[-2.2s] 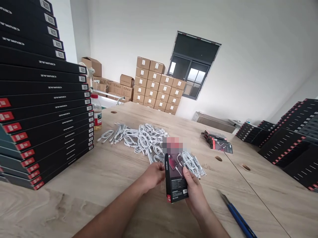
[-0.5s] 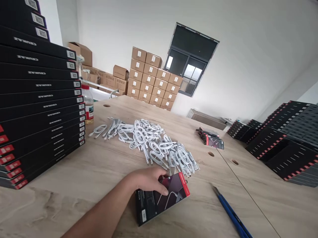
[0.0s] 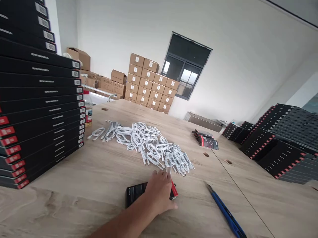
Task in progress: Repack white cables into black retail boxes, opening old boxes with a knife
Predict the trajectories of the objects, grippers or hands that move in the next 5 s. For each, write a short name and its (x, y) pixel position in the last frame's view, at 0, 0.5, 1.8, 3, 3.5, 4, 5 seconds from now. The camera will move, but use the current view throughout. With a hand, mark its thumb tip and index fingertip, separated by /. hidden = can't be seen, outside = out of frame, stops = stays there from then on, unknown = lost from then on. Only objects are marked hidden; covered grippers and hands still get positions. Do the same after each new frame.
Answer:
black retail box with red end: (149, 194) (144, 180) (150, 164) (146, 165) (145, 164) (140, 164) (137, 171)
black inner tray: hidden hidden hidden hidden (167, 165) (170, 168) (177, 173)
left hand: (180, 208)/(172, 184) (168, 182)/(170, 168) (163, 177)/(172, 165) (160, 172)/(167, 163) (163, 170)/(168, 158) (161, 171)/(165, 154) (161, 183)/(166, 163)

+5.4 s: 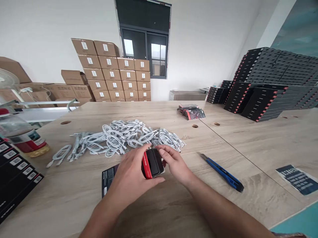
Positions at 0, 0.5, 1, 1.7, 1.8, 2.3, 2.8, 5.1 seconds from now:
black retail box with red end: (132, 172) (135, 169) (137, 165) (144, 168) (143, 169) (145, 172) (150, 173) hidden
left hand: (157, 175)/(150, 146) (152, 167)/(147, 144) (137, 159)/(133, 139) (136, 151)/(127, 145) (138, 152)/(130, 148) (137, 154)/(130, 151) (141, 161)/(138, 158) unknown
right hand: (158, 150)/(153, 149) (156, 160)/(149, 168) (152, 169)/(147, 153) (158, 166)/(158, 151) (158, 165)/(155, 151) (161, 164)/(155, 159) (166, 161)/(163, 157) unknown

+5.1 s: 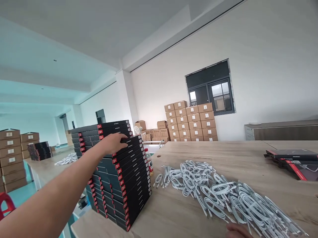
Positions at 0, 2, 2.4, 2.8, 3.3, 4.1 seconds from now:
black retail box with red end: (127, 141) (304, 187) (263, 231) (231, 206) (214, 195) (210, 194)
blue utility knife: outside outside outside outside outside (241, 220)
clear plastic wrap: (127, 141) (304, 187) (263, 231) (231, 206) (214, 195) (210, 194)

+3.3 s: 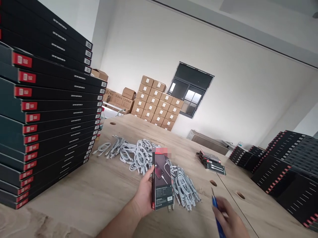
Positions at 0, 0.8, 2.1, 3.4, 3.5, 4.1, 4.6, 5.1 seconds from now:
black retail box with red end: (162, 178) (159, 177) (162, 179) (170, 217) (169, 221) (161, 176) (164, 174) (169, 182)
blue utility knife: (217, 215) (182, 204) (174, 200) (187, 193) (186, 194) (186, 194) (179, 210) (184, 213)
clear plastic wrap: (162, 178) (159, 177) (162, 179) (170, 217) (169, 221) (161, 176) (167, 174) (171, 183)
left hand: (156, 164)/(169, 174) (155, 165)/(165, 169) (158, 167)/(167, 171) (173, 184)/(177, 205) (174, 187)/(180, 212) (159, 165)/(169, 168) (171, 185)/(169, 181) (176, 200)/(173, 181)
right hand: (212, 205)/(211, 202) (177, 200)/(181, 193) (173, 203)/(171, 196) (184, 195)/(185, 189) (184, 195)/(185, 189) (182, 195)/(183, 191) (174, 201)/(172, 200) (182, 190)/(180, 195)

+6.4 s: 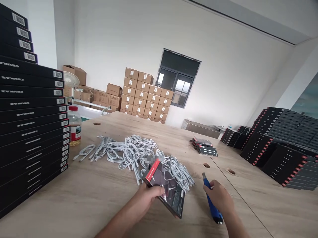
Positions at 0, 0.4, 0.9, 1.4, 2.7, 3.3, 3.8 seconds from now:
black retail box with red end: (165, 187) (166, 195) (170, 179) (170, 175) (173, 176) (166, 171) (164, 173)
blue utility knife: (212, 199) (221, 204) stops
clear plastic wrap: (165, 187) (167, 197) (170, 179) (170, 175) (173, 176) (166, 173) (166, 175)
left hand: (162, 187)/(165, 177) (163, 184)/(164, 180) (170, 184)/(160, 200) (166, 183)/(168, 199) (160, 175)/(165, 185) (166, 180)/(167, 178) (167, 182)/(166, 177)
right hand: (203, 184)/(208, 188) (180, 184)/(176, 187) (175, 184)/(175, 184) (173, 188)/(174, 181) (178, 179)/(175, 183) (172, 194)/(168, 178) (163, 201)/(164, 193)

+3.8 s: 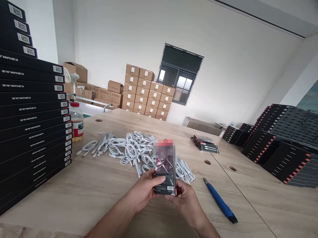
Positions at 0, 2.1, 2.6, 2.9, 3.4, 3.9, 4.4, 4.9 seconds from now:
black retail box with red end: (165, 168) (165, 208) (153, 203) (146, 208) (147, 191) (145, 179) (148, 181) (148, 184)
clear plastic wrap: (166, 171) (238, 187) outside outside hidden hidden hidden hidden
left hand: (167, 177)/(167, 173) (152, 205)/(164, 193) (182, 213)/(181, 185) (183, 221)/(179, 192) (169, 199)/(174, 176) (160, 192)/(171, 174) (162, 197)/(173, 177) (162, 196)/(174, 180)
right hand: (163, 195)/(165, 188) (247, 181)/(255, 191) unknown

